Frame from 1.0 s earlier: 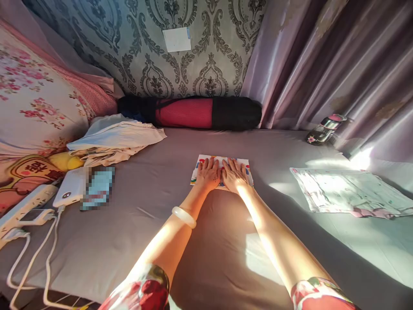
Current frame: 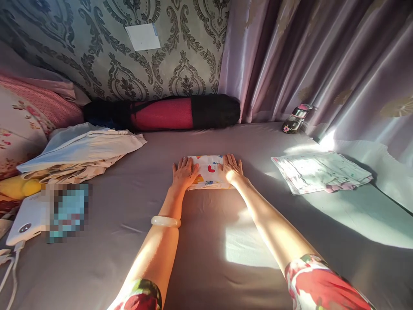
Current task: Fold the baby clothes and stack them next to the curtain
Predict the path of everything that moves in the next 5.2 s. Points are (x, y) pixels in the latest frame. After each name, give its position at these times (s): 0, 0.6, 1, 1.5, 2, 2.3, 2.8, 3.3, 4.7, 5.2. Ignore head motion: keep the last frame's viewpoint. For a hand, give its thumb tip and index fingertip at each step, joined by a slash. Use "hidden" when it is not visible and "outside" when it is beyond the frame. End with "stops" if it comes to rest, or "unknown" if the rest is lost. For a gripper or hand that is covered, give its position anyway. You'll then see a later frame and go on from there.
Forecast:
left hand: (196, 165)/(193, 159) (190, 166)/(191, 162) (180, 165)/(184, 161) (172, 167)/(177, 158) (168, 165)/(174, 158) (169, 165)/(175, 157) (193, 170)/(197, 159) (196, 167)/(198, 162) (185, 167)/(183, 170) (187, 166)/(183, 169)
right hand: (220, 163)/(224, 156) (203, 166)/(205, 158) (199, 164)/(201, 156) (193, 165)/(196, 157) (180, 167)/(182, 159) (179, 168)/(181, 160) (203, 165)/(203, 157) (204, 166)/(204, 157) (236, 163)/(239, 169) (232, 166)/(238, 170)

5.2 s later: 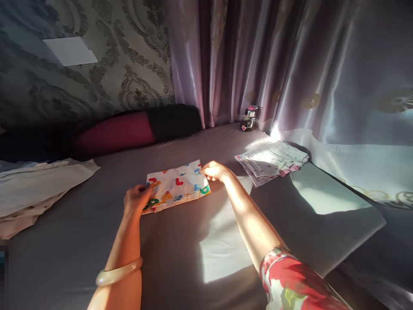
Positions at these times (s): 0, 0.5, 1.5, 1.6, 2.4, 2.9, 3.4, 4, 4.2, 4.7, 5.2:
folded white garment with colorful print: (177, 186) (191, 183) (285, 146) (287, 148) (278, 156) (280, 159) (278, 158) (284, 156) (285, 156) (282, 158) (281, 157)
left hand: (153, 184)/(149, 189) (161, 175)/(154, 179) (265, 152)/(257, 155) (267, 153)/(261, 156) (260, 160)/(258, 161) (261, 160)/(261, 162) (262, 160)/(260, 162) (260, 161)/(259, 164) (255, 162)/(252, 164) (189, 177)/(187, 177) (155, 191)/(154, 194)
right hand: (199, 173)/(204, 176) (210, 168)/(212, 171) (297, 137)/(291, 134) (301, 139)/(294, 136) (288, 149)/(288, 141) (282, 152)/(286, 141) (285, 154)/(293, 150) (267, 151)/(269, 147) (267, 151)/(269, 148) (248, 154)/(246, 152) (254, 148)/(254, 147)

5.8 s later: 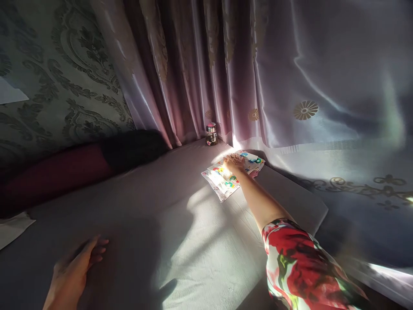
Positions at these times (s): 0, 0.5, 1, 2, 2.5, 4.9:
white baby shirt with bear print: (13, 228) (13, 228) (13, 228) (13, 228) (13, 228) (40, 210)
left hand: (103, 236)/(101, 237) (102, 237)/(100, 239) (102, 237)/(101, 238) (102, 229)/(100, 234) (98, 234)/(104, 229) outside/(17, 198)
right hand: (225, 157)/(226, 159) (241, 156)/(244, 154) (237, 160)/(236, 159) (202, 177)/(202, 171) (134, 223)/(139, 211) (122, 220)/(120, 207)

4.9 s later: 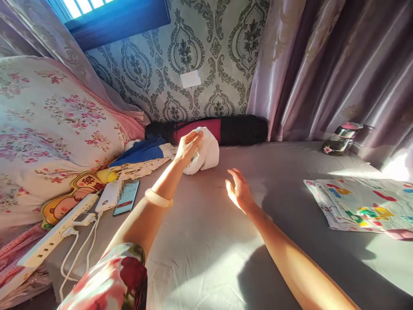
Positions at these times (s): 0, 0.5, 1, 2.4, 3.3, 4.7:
white baby shirt with bear print: (202, 151) (219, 158) (246, 175) (246, 178) (238, 206) (234, 156)
left hand: (205, 132)/(203, 140) (228, 154)/(224, 149) (238, 159)/(235, 159) (227, 174)/(226, 173) (194, 187)/(196, 184) unknown
right hand: (228, 181)/(227, 171) (242, 165)/(239, 166) (272, 155)/(278, 174) (266, 158)/(264, 164) (279, 196)/(275, 195) (272, 121)/(268, 124)

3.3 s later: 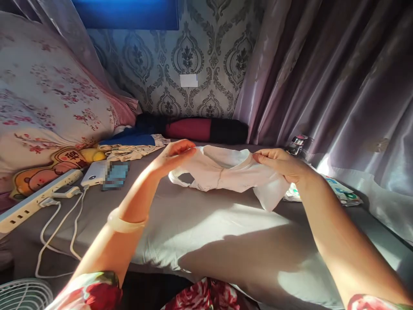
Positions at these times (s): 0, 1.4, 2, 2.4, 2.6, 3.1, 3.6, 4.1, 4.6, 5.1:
white baby shirt with bear print: (225, 173) (224, 143) (219, 146) (222, 145) (218, 143) (220, 145) (217, 156) (212, 194) (211, 195) (211, 187)
right hand: (253, 156)/(250, 162) (252, 117)/(249, 120) (249, 119)/(245, 122) (249, 117)/(244, 120) (252, 116)/(247, 117) (253, 118)/(247, 117) (259, 121)/(257, 123) (244, 135)/(244, 138) (232, 159)/(231, 162) (229, 158)/(228, 159)

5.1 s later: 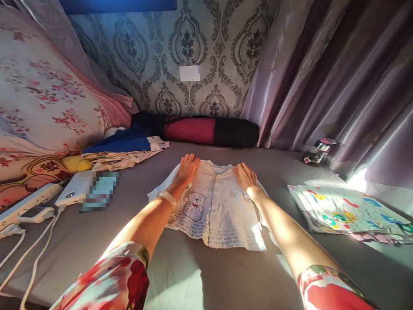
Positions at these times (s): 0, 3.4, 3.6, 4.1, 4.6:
left hand: (199, 162)/(198, 163) (244, 185)/(246, 179) (245, 185)/(245, 178) (250, 184)/(245, 176) (247, 188)/(247, 188)
right hand: (236, 168)/(234, 169) (272, 195)/(282, 197) (286, 195)/(293, 197) (287, 191)/(289, 194) (289, 193)/(285, 190)

